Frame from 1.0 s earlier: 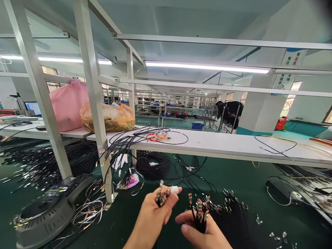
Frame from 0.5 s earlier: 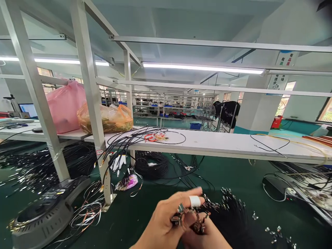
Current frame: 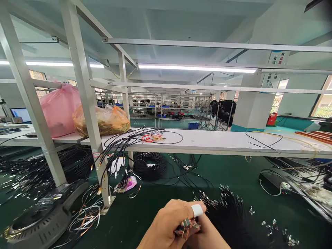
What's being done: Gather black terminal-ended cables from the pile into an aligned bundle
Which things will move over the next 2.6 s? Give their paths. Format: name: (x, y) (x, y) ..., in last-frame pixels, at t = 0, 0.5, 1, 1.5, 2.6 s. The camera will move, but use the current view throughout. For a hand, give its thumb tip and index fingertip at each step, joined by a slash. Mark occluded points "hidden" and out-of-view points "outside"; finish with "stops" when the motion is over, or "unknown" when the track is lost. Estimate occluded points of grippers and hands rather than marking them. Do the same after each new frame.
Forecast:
bundle of black terminal-ended cables: (188, 227) (122, 179) hidden hidden (168, 149)
left hand: (195, 227)/(207, 212) (136, 166)/(145, 164) unknown
right hand: (181, 233)/(179, 217) (239, 175)/(226, 177) unknown

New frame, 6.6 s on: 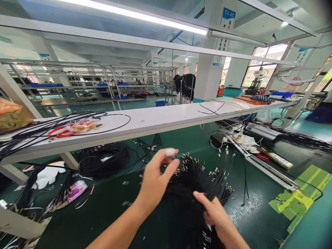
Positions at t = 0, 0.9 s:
bundle of black terminal-ended cables: (200, 207) (276, 215)
left hand: (177, 164)/(175, 157) (198, 209)/(198, 203)
right hand: (195, 193)/(199, 204) (277, 199)/(294, 230)

